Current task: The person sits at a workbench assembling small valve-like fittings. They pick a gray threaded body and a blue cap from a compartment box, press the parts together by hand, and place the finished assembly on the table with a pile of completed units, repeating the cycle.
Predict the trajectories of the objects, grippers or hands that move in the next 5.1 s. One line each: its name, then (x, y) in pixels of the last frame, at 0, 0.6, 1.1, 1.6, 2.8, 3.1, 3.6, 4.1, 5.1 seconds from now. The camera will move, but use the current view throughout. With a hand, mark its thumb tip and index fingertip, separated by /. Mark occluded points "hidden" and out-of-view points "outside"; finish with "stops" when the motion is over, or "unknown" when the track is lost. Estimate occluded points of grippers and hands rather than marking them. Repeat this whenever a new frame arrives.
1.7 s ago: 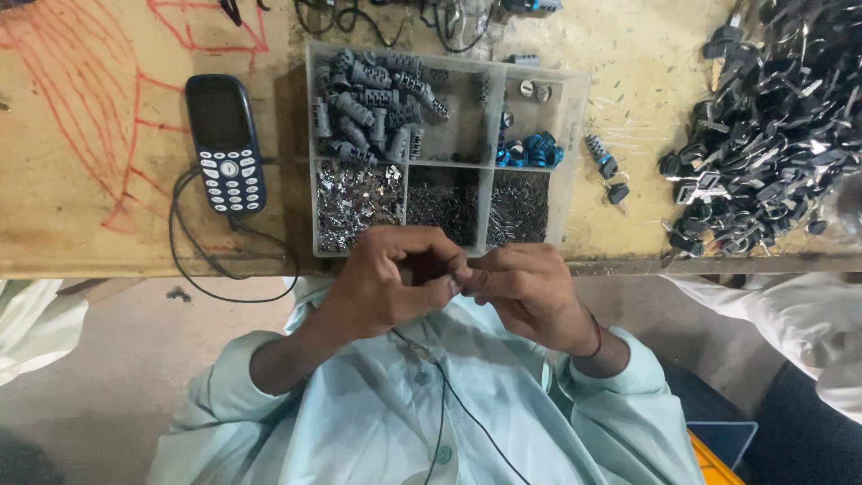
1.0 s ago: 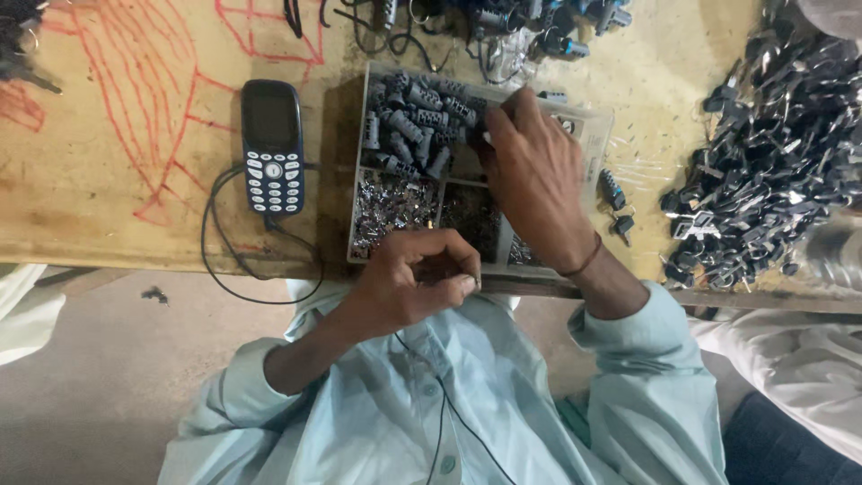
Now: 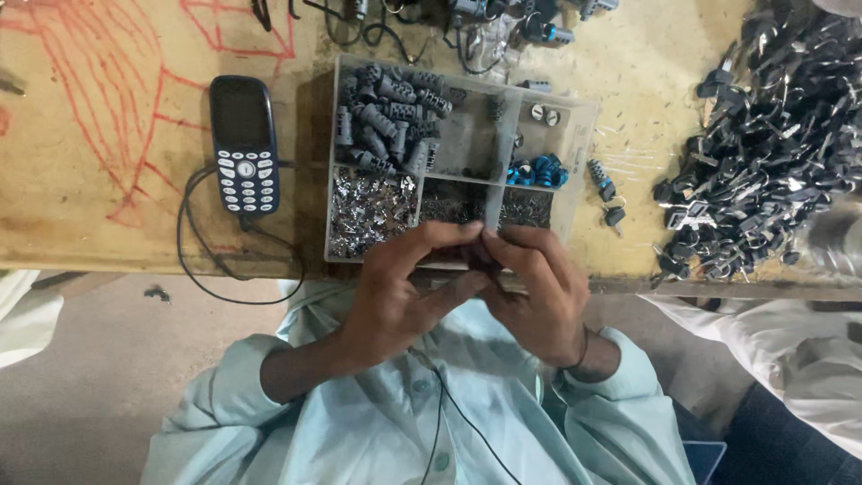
gray lock cylinder with blue cap and black keys: (606, 190) (606, 190) (606, 190) (606, 190) (530, 258) (489, 242) (525, 338) hidden hidden
gray slotted lock cylinder: (481, 252) (472, 276) (480, 264) (468, 270) (475, 284) (463, 280) (460, 283) hidden hidden
blue metal cap: hidden (543, 162) (508, 253) (473, 270) (485, 285) (481, 288) (475, 293) hidden hidden
left hand: (474, 284)/(472, 239) (468, 291)/(469, 279) (458, 290)/(466, 276) (455, 307)/(471, 280) (466, 290)/(479, 262) (464, 280)/(474, 250) (468, 315)/(458, 306) (389, 235)/(387, 227) (420, 248)/(429, 226)
right hand: (473, 259)/(484, 241) (557, 159)/(550, 156) (521, 266)/(517, 244) (482, 277)/(486, 255) (530, 267)/(570, 262) (507, 275)/(542, 267) (488, 365)/(459, 297) (454, 245)/(466, 231) (482, 237)/(485, 234)

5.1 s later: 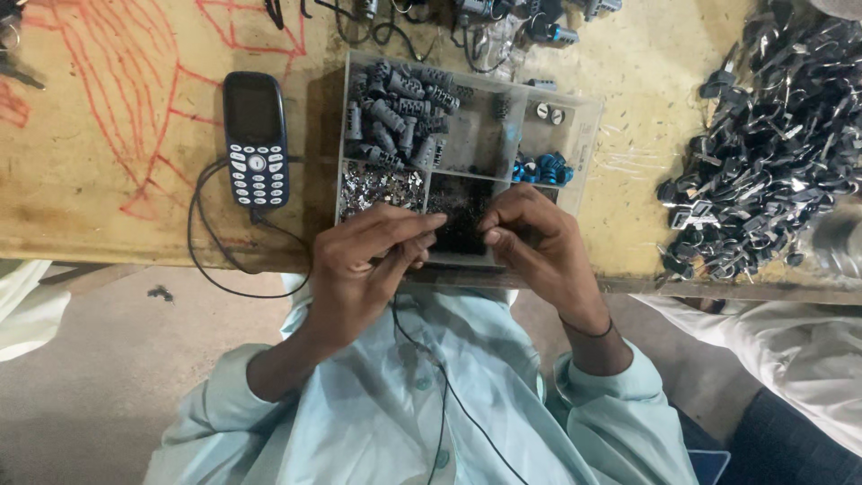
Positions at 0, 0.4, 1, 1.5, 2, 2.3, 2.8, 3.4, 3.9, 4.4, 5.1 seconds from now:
gray slotted lock cylinder: (439, 151) (439, 151) (439, 151) (439, 151) (439, 151) (439, 151) (439, 151) (439, 151) (439, 151) (439, 151) (462, 212)
left hand: (427, 242)/(436, 220) (396, 240)/(413, 216) (469, 262)/(476, 244) (470, 273)/(484, 258) (474, 291)/(474, 274) (465, 280)/(468, 266) (466, 270)/(467, 263) (480, 261)/(485, 252) (470, 257)/(476, 249) (461, 259)/(463, 249) (446, 263)/(449, 256)
right hand: (488, 232)/(491, 230) (499, 235)/(492, 236) (490, 258)/(480, 253) (492, 272)/(486, 269) (489, 276)/(499, 240) (484, 271)/(484, 240) (521, 244)/(531, 231) (511, 253)/(523, 242) (499, 258)/(505, 250) (487, 265)/(480, 256) (491, 183)/(505, 168)

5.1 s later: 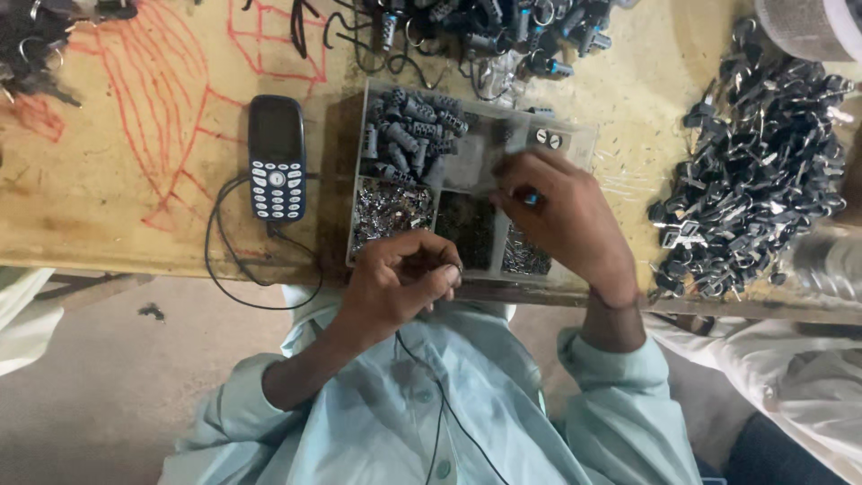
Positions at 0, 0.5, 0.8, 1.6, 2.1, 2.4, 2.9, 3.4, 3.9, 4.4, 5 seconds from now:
gray slotted lock cylinder: (469, 228) (485, 268) (481, 274) (470, 271) (487, 267) (497, 271) (484, 283) hidden hidden hidden (486, 297)
blue metal cap: hidden hidden hidden hidden hidden (522, 272) (485, 284) (479, 279) (487, 279) (486, 280) (495, 300)
black-headed keys: hidden hidden hidden hidden hidden hidden hidden hidden (643, 250) (642, 240) (513, 302)
left hand: (452, 277)/(455, 270) (468, 277)/(461, 274) (468, 285)/(458, 285) (456, 276)/(460, 263) (458, 291)/(485, 272) (459, 298)/(492, 280) (466, 309)/(476, 288) (474, 285)/(481, 262) (477, 288)/(492, 265) (475, 292)/(495, 268) (471, 304)/(489, 278)
right hand: (495, 202)/(508, 189) (500, 266)/(493, 252) (500, 272)/(490, 261) (515, 249)/(510, 224) (540, 230)/(535, 216) (529, 281)/(525, 261) (499, 287)/(510, 255) (630, 223)/(643, 215) (631, 253)/(648, 242) (643, 243)/(643, 228) (509, 309)/(513, 288)

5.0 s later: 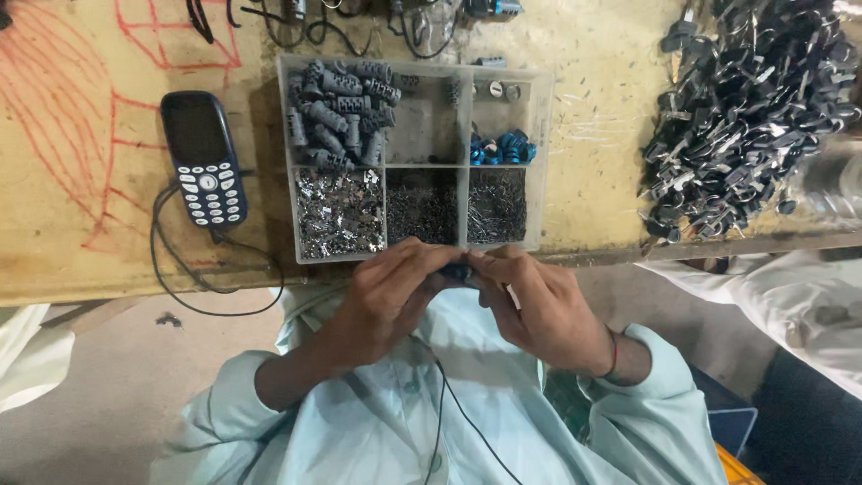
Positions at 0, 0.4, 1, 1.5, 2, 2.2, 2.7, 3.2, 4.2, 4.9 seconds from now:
gray slotted lock cylinder: (448, 273) (446, 282) (477, 193) (465, 176) hidden hidden hidden hidden hidden hidden
blue metal cap: (463, 273) (472, 283) (498, 188) (489, 187) hidden hidden hidden hidden hidden hidden
black-headed keys: (482, 273) (495, 284) (525, 182) (511, 199) hidden hidden hidden hidden hidden hidden
left hand: (440, 281)/(452, 251) (458, 300)/(461, 242) (386, 243)/(398, 218) (374, 233)/(390, 213) (365, 236)/(354, 228) (355, 226)/(347, 230) (362, 239)/(349, 232) (360, 240)/(346, 236) (367, 250)/(365, 235) (421, 265)/(435, 246)
right hand: (481, 281)/(479, 259) (506, 305)/(499, 272) (538, 180)/(532, 135) (502, 218)/(519, 222) (551, 98)/(581, 39) (447, 227)/(453, 211) (435, 231)/(442, 217) (449, 216)/(447, 199) (472, 209)/(466, 211) (454, 238)/(449, 241)

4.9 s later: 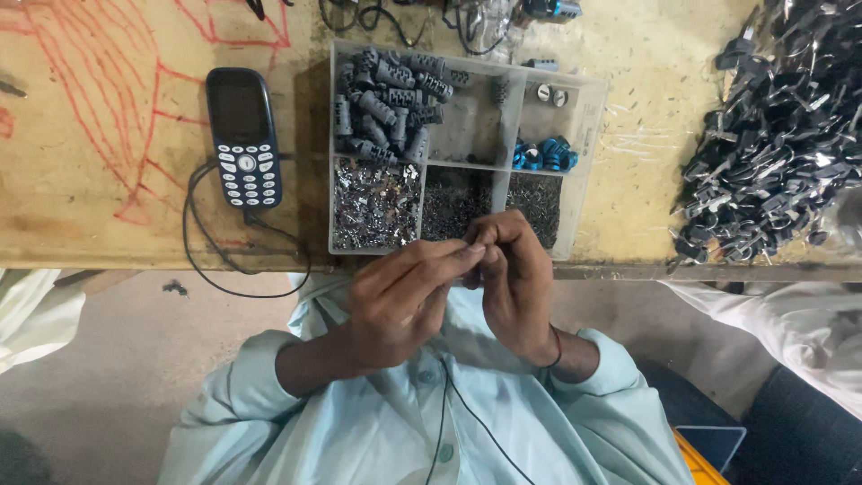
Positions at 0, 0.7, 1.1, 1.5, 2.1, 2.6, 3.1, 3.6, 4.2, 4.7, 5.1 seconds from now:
gray slotted lock cylinder: hidden hidden hidden hidden hidden hidden (482, 255) (468, 257) (474, 266) (465, 261) (477, 266)
left hand: (455, 268)/(474, 251) (463, 284)/(465, 280) (467, 264)/(469, 258) (472, 252)/(478, 245) (458, 275)/(463, 264) (454, 287)/(455, 284) (460, 265)/(454, 261) (458, 265)/(447, 266) (460, 275)/(441, 275) (464, 272)/(451, 266) (469, 276)/(472, 262)
right hand: (488, 243)/(482, 245) (493, 267)/(492, 245) (542, 234)/(545, 221) (490, 261)/(508, 247) (477, 277)/(475, 271) (436, 113)/(460, 100) (482, 252)/(482, 232) (493, 253)/(474, 235) (487, 263)/(483, 249) (486, 269)/(474, 260) (532, 177)/(531, 166)

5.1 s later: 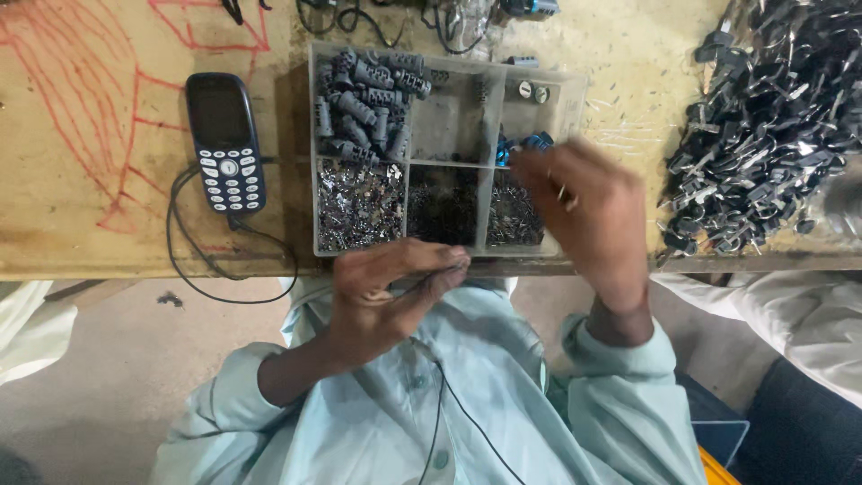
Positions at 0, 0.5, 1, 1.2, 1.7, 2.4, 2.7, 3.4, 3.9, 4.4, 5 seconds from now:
gray slotted lock cylinder: (462, 263) (480, 249) (471, 255) (470, 264) (468, 286) (470, 267) (467, 259) (450, 259) (453, 260) (459, 267) (460, 267)
blue cap with silver inside: (525, 90) (502, 179) (481, 258) (481, 266) (480, 291) (480, 266) (476, 259) (462, 260) (465, 262) (471, 269) (471, 268)
black-headed keys: hidden hidden hidden hidden (689, 172) (686, 187) (523, 258) (601, 258) (621, 175) (682, 170) (502, 276)
left hand: (455, 273)/(457, 258) (453, 271)/(474, 259) (457, 278)/(464, 261) (462, 301)/(490, 273) (473, 302)/(486, 276) (471, 275)/(486, 252) (455, 270)/(475, 241) (453, 272)/(463, 241) (457, 276)/(466, 247) (461, 283)/(472, 254) (454, 279)/(470, 247)
right hand: (515, 172)/(513, 162) (536, 104)/(533, 95) (490, 261)/(493, 245) (487, 280)/(493, 239) (673, 176)/(695, 153) (723, 183)/(707, 170) (545, 243)/(542, 230) (666, 232)/(629, 230) (635, 168)/(637, 154) (682, 157)/(698, 152) (518, 278)/(530, 269)

